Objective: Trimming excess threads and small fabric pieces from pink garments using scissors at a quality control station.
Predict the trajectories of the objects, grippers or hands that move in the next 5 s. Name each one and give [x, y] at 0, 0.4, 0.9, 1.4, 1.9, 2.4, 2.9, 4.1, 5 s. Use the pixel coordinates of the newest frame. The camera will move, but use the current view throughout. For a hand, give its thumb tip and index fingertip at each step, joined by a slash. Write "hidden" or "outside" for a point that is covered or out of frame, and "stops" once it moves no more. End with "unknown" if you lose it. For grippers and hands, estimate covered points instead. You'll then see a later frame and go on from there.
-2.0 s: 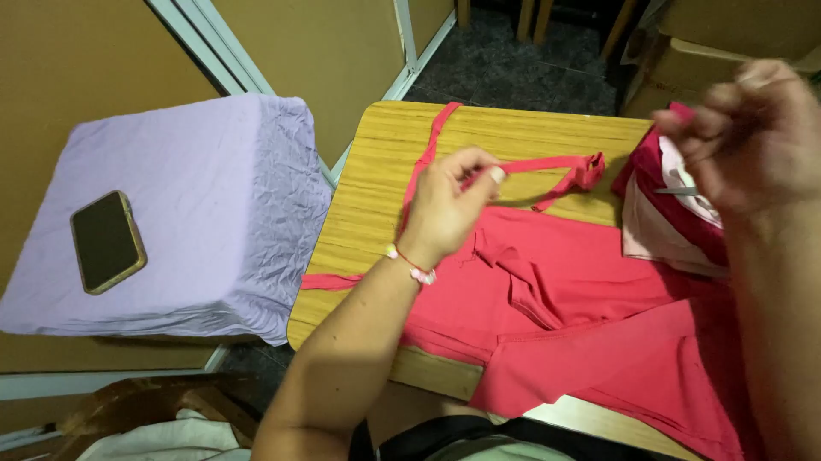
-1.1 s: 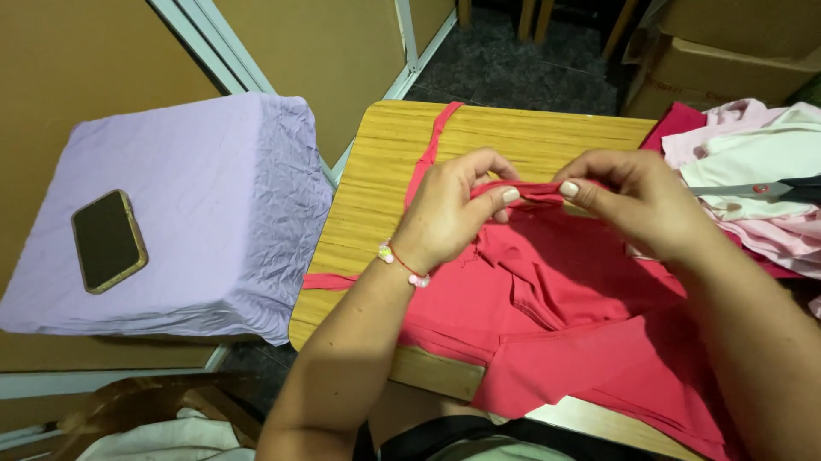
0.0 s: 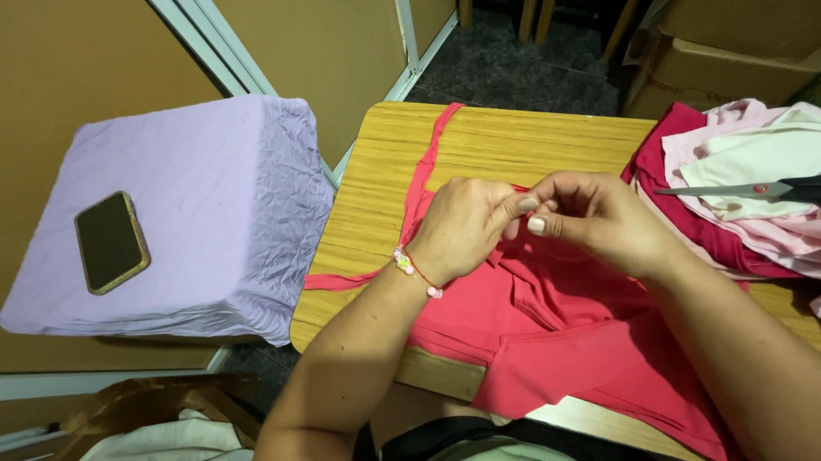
pink fabric strip: [526, 195] [528, 194] [525, 199] [532, 194] [550, 189] [554, 187] [553, 186] [580, 165] [572, 186]
left hand: [539, 198]/[509, 238] [520, 200]/[512, 200] [524, 213]/[532, 185] [546, 214]/[535, 162] [544, 210]/[537, 204] [540, 205]/[521, 202] [539, 193]/[529, 201] [525, 208]/[505, 201] [539, 227]/[533, 228]
right hand: [528, 220]/[524, 222] [542, 205]/[557, 205] [522, 233]/[523, 206] [536, 206]/[537, 199] [542, 204]/[552, 194] [544, 204]/[562, 187] [555, 193]/[560, 170] [659, 100]/[661, 109] [653, 105]/[658, 115]

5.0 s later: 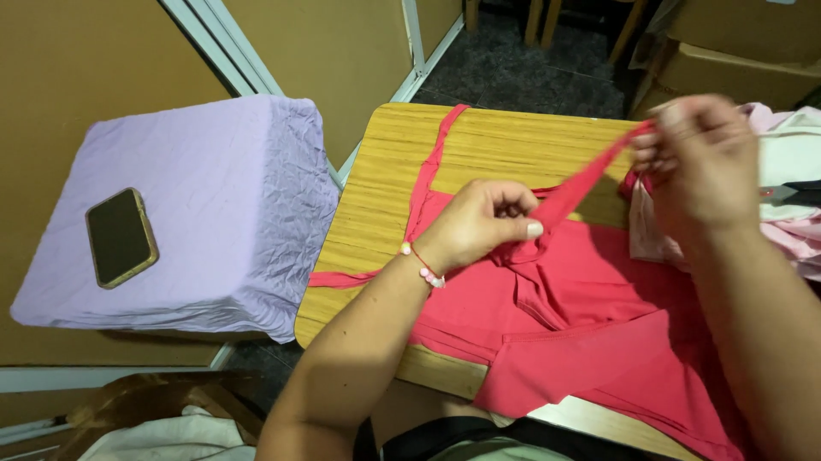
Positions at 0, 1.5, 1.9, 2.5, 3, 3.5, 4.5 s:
pink fabric strip: [577, 187] [542, 191] [545, 192] [552, 193] [546, 191] [540, 191] [546, 186]
left hand: [544, 228]/[538, 229] [537, 181]/[529, 196] [537, 183]/[528, 196] [550, 196]/[539, 204] [534, 183]/[523, 190] [524, 173]/[532, 191] [547, 200]/[543, 208]
right hand: [660, 108]/[665, 118] [539, 196]/[544, 185] [528, 215]/[537, 199] [535, 211]/[557, 199] [545, 204]/[555, 194] [549, 192]/[549, 197] [556, 186]/[558, 183]

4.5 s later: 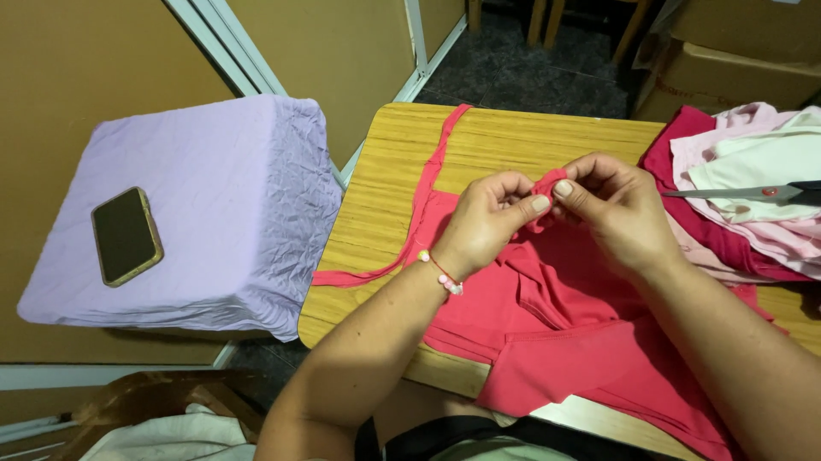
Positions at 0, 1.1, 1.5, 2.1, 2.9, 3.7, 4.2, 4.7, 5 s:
left hand: [549, 201]/[545, 209] [544, 196]/[527, 207] [535, 189]/[531, 196] [540, 205]/[554, 197] [538, 191]/[541, 194] [524, 176]/[517, 182] [524, 173]/[523, 175] [545, 198]/[534, 193] [536, 187]/[525, 185]
right hand: [558, 186]/[560, 184] [544, 209]/[552, 178] [552, 197]/[567, 187] [561, 182]/[558, 175] [550, 200]/[563, 189] [526, 227]/[542, 211] [524, 235]/[538, 222] [552, 201]/[552, 194] [545, 207]/[547, 196]

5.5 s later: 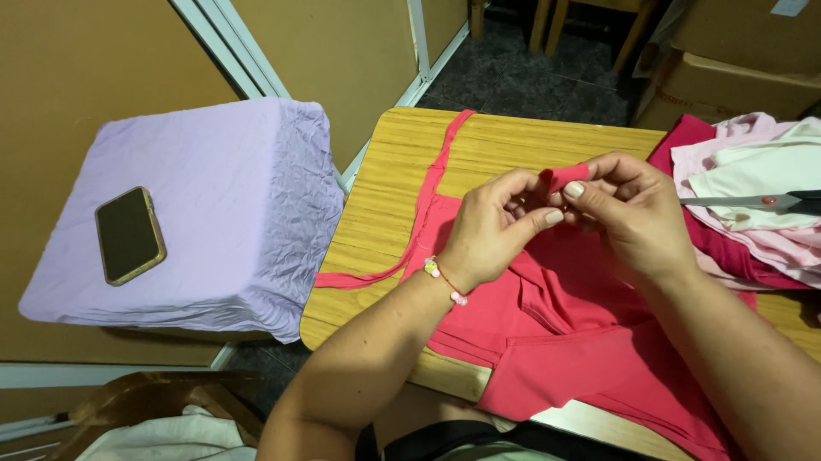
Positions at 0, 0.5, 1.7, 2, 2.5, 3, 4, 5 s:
pink fabric strip: [564, 177] [562, 183] [513, 174] [502, 177] [538, 170] [519, 163] [440, 177] [396, 191]
long thin pink fabric strip: [432, 178] [432, 178] [432, 178] [432, 178] [432, 178] [432, 178] [432, 178] [396, 211]
left hand: [562, 216]/[548, 206] [564, 214]/[548, 188] [474, 151]/[483, 133] [504, 166]/[507, 142] [539, 201]/[547, 134] [540, 199]/[505, 104] [416, 179]/[420, 119] [397, 192]/[410, 201]
right hand: [571, 189]/[579, 179] [568, 194]/[578, 182] [573, 215]/[540, 195] [547, 208]/[545, 189] [543, 213]/[551, 211] [553, 224]/[581, 205] [548, 210]/[550, 215] [434, 250]/[431, 213]

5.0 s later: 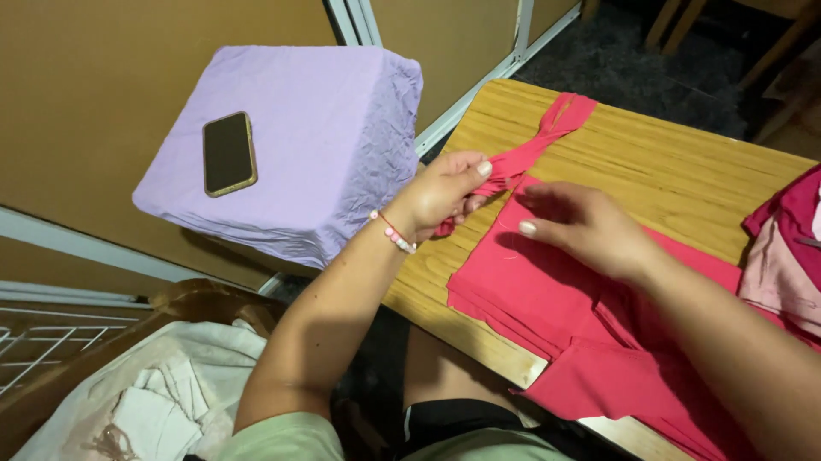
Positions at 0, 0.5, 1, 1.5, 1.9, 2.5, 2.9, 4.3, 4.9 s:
pink fabric strip: [516, 160] [417, 79] [299, 109] [270, 127] stops
long thin pink fabric strip: [494, 183] [422, 101] [337, 122] [336, 111] stops
large pink garment piece: [577, 295] [577, 295] [577, 295] [619, 288] [619, 298] [647, 191] [624, 209] [665, 15] [707, 71]
jagged pink fabric scrap: [622, 382] [622, 382] [622, 382] [622, 382] [622, 382] [660, 302] [702, 332] stops
left hand: [492, 166]/[502, 178] [387, 43]/[397, 34] [282, 88]/[291, 78] [545, 163]/[558, 149] [590, 204]/[581, 190] [601, 17]/[589, 40] [794, 115]/[800, 133] [477, 60]/[482, 61] [444, 49]/[442, 40]
right hand: [517, 233]/[519, 195] [492, 196]/[493, 198] [626, 174]/[615, 155] [723, 271]/[714, 248] [703, 303]/[705, 249] [772, 341]/[766, 329] [727, 214]/[740, 100] [814, 96]/[817, 117] outside

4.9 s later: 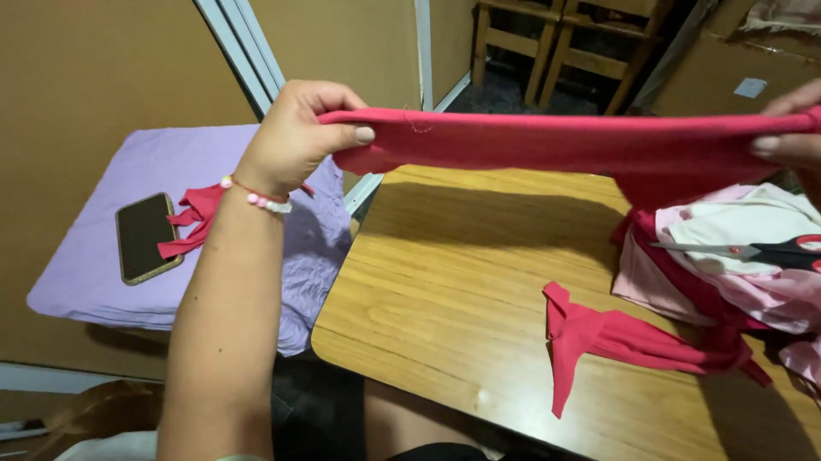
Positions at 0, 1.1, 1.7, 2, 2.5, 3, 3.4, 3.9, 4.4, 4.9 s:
large pink garment piece: [577, 141] [536, 218] [95, 188] [200, 236] [200, 236] [200, 236] [200, 236] [200, 236] hidden hidden
jagged pink fabric scrap: [629, 341] [629, 341] [629, 341] [629, 341] [645, 348] [550, 258] [393, 263] [604, 414] outside outside
red and black scissors: [757, 251] [757, 251] [757, 251] [757, 251] [750, 263] outside outside [656, 374] stops
left hand: [376, 136]/[373, 130] [495, 199]/[480, 209] [163, 216]/[150, 215] [187, 282]/[179, 268] [618, 383]/[623, 333] [531, 245]/[533, 244] [357, 244]/[363, 227] [583, 386]/[604, 380] [732, 403]/[800, 400] [790, 307]/[784, 301]
right hand: [746, 139]/[760, 114] [593, 175]/[577, 120] [421, 407]/[397, 379] [775, 221]/[757, 202] [729, 272]/[689, 235] [802, 284]/[810, 255] outside [681, 411]/[676, 374] outside outside

